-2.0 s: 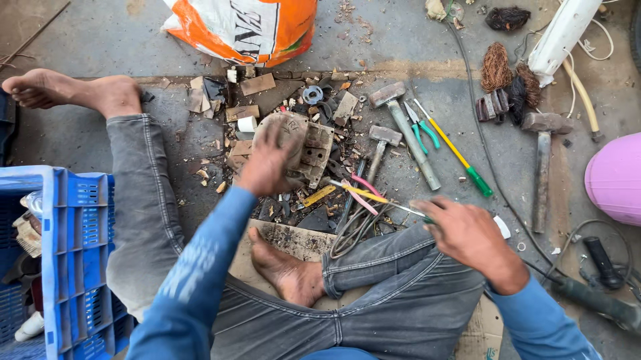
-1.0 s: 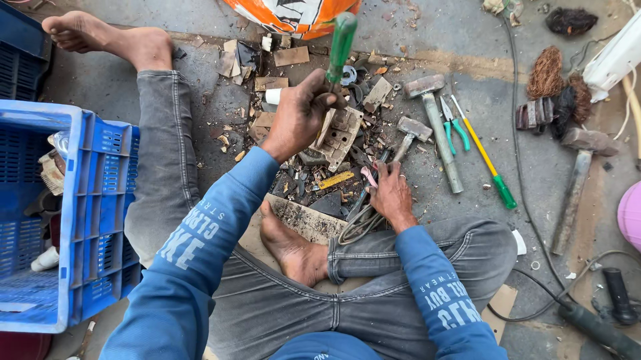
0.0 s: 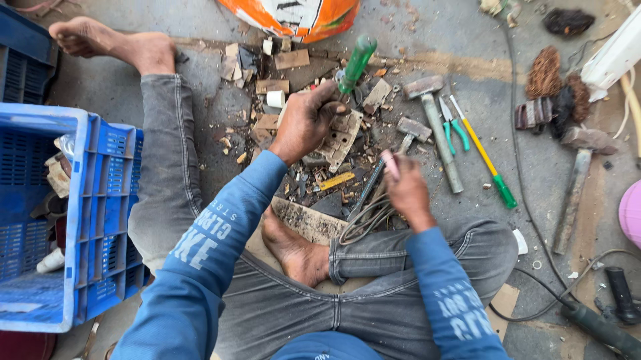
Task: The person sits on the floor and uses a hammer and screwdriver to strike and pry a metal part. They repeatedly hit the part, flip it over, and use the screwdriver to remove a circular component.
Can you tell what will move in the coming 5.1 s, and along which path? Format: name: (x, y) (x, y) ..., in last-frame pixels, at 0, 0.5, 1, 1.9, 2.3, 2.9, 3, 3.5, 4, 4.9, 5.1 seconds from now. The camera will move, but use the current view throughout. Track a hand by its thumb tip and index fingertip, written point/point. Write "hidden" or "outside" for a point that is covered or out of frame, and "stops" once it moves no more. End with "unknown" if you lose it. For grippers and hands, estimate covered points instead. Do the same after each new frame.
worn screwdriver with translucent green handle: (344, 88) (350, 90) (338, 103) (332, 85) (332, 87) (313, 111) (320, 105) (332, 97) (334, 98) (338, 102) (343, 106)
pink-handled pliers: (390, 164) (497, 60) (407, 87) (452, 107) (451, 106) (425, 89) (426, 87) (428, 103) (427, 98) (454, 81) (425, 90)
left hand: (342, 103)/(336, 99) (346, 106)/(346, 102) (333, 114)/(336, 113) (333, 102)/(330, 101) (334, 104)/(331, 102) (311, 125)/(318, 121) (314, 120)/(318, 115) (331, 110)/(332, 107) (335, 112)/(329, 108) (336, 114)/(338, 110) (339, 115)/(343, 111)
right hand: (388, 172)/(396, 155) (466, 62)/(482, 13) (440, 121)/(425, 58) (455, 143)/(470, 95) (452, 139)/(469, 92) (442, 123)/(439, 61) (438, 123)/(440, 66) (437, 138)/(449, 81) (434, 135)/(447, 80) (440, 108)/(461, 57) (439, 120)/(430, 60)

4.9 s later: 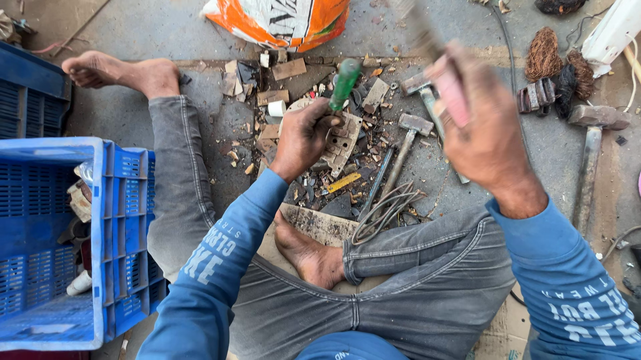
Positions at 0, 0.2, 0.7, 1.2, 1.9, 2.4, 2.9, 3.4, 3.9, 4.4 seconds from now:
worn screwdriver with translucent green handle: (335, 105) (341, 109) (324, 139) (222, 106) (243, 102) (297, 116) (330, 125) (336, 123) (341, 123) (331, 115)
pink-handled pliers: (443, 72) (416, 84) (432, 60) (407, 102) (385, 112) (422, 109) (432, 130) (435, 101) (434, 103) (368, 113)
left hand: (335, 117)/(336, 112) (337, 117)/(341, 113) (320, 143)/(323, 141) (238, 110)/(236, 103) (250, 104)/(252, 96) (289, 125)/(298, 114) (313, 139)/(324, 119) (320, 140)/(333, 114) (326, 141)/(335, 114) (316, 134)/(323, 110)
right hand: (433, 100)/(447, 48) (434, 111)/(417, 55) (429, 97)/(448, 30) (396, 141)/(403, 101) (374, 148)/(378, 116) (391, 132)/(408, 114) (402, 135)/(410, 119) (412, 140)/(425, 108) (411, 142)/(420, 119) (381, 145)/(376, 109)

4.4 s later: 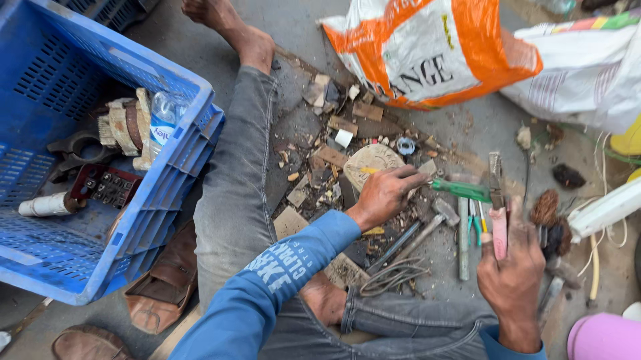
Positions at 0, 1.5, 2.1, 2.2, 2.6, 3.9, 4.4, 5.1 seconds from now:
worn screwdriver with translucent green handle: (431, 183) (393, 128) (396, 135) (399, 137) (397, 135) (379, 119) (358, 117) (389, 148)
pink-handled pliers: (498, 210) (520, 228) (611, 165) (528, 155) (487, 127) (409, 176) (376, 140) (426, 151)
left hand: (404, 190)/(427, 176) (389, 138)/(393, 126) (388, 144)/(394, 134) (387, 146)/(397, 137) (389, 143)/(394, 136) (374, 130)/(381, 125) (359, 132)/(365, 127) (383, 158)/(384, 153)
right hand: (492, 239)/(515, 214) (482, 241)/(499, 231) (536, 175)/(574, 153) (496, 171)/(518, 123) (490, 160)/(485, 118) (420, 197)/(425, 170) (388, 145)/(391, 143) (423, 170)/(427, 132)

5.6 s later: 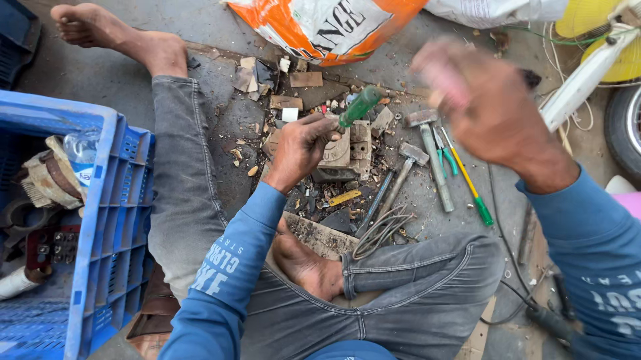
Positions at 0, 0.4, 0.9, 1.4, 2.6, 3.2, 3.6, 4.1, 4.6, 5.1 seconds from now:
worn screwdriver with translucent green handle: (343, 122) (344, 120) (325, 115) (326, 114) (349, 122) (323, 123) (312, 115) (314, 115) (322, 120) (333, 129)
pink-handled pliers: (441, 75) (467, 60) (453, 95) (445, 102) (434, 97) (442, 106) (436, 115) (433, 118) (432, 119) (462, 111)
left hand: (330, 132)/(337, 122) (333, 130)/(341, 121) (322, 127)/(326, 122) (324, 126)/(324, 120) (334, 134)/(343, 122) (323, 132)/(323, 124) (315, 128)/(315, 124) (317, 128)/(313, 121) (322, 132)/(321, 125) (326, 136)/(331, 131)
right hand: (428, 94)/(416, 64) (461, 106)/(470, 58) (450, 129)/(456, 87) (443, 139)/(449, 95) (435, 127)/(438, 87) (439, 139)/(445, 100) (433, 147)/(444, 106) (429, 150)/(439, 111) (429, 151)/(438, 113) (454, 129)/(454, 97)

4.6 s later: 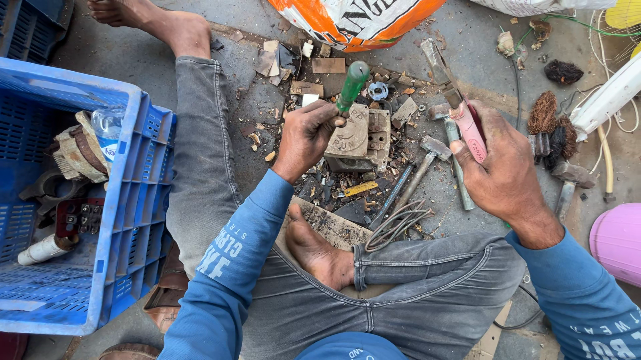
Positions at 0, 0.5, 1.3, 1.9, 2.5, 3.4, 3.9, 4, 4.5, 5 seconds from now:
worn screwdriver with translucent green handle: (343, 106) (354, 116) (314, 91) (330, 113) (426, 199) stops
pink-handled pliers: (460, 110) (494, 101) (416, 187) (352, 229) stops
long yellow-shaft screwdriver with green handle: (507, 195) (507, 195) (507, 195) (507, 195) (507, 195) (554, 150) outside outside (484, 143) (411, 129)
left hand: (342, 119)/(341, 111) (346, 124)/(351, 118) (319, 107)/(324, 103) (333, 127)/(340, 125) (374, 197)/(395, 183) (334, 161)/(315, 113) (350, 159)/(325, 108) (355, 159)/(323, 102) (366, 156)/(378, 120) (373, 145)/(384, 134)
right hand: (454, 144)/(467, 103) (484, 121)/(487, 86) (420, 203)/(423, 173) (362, 233)/(362, 213) (456, 208)/(450, 197) (516, 197)/(533, 196) (580, 170)/(602, 159) (572, 166)/(599, 156) (491, 126)/(537, 92) (423, 117)/(448, 84)

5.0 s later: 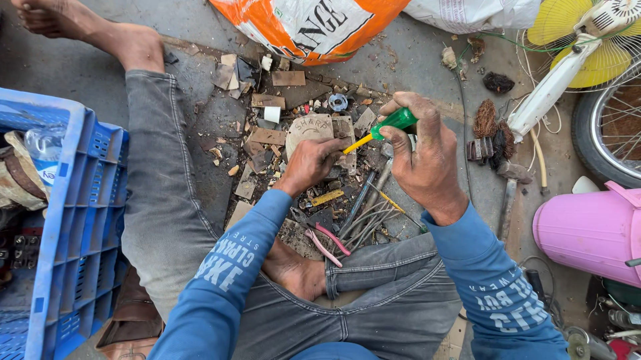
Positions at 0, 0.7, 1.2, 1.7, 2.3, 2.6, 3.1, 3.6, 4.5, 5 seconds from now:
long yellow-shaft screwdriver with green handle: (367, 139) (367, 141) (363, 146) (359, 146) (373, 151) (371, 154) (367, 165) (369, 159) (378, 151) (380, 155)
left hand: (336, 154)/(345, 143) (335, 157)/(345, 147) (330, 161)/(344, 149) (335, 159)/(350, 149) (333, 145)/(327, 126) (324, 136)/(316, 116) (326, 131)/(319, 115) (326, 134)/(318, 116) (368, 157)/(374, 148) (362, 160)/(373, 145)
right hand: (379, 127)/(399, 95) (380, 131)/(402, 103) (371, 141)/(392, 112) (403, 124)/(382, 130) (433, 169)/(418, 168) (422, 198)/(420, 189) (381, 205)/(405, 214) (430, 191)/(437, 192) (401, 129)/(398, 134) (398, 150)/(385, 133)

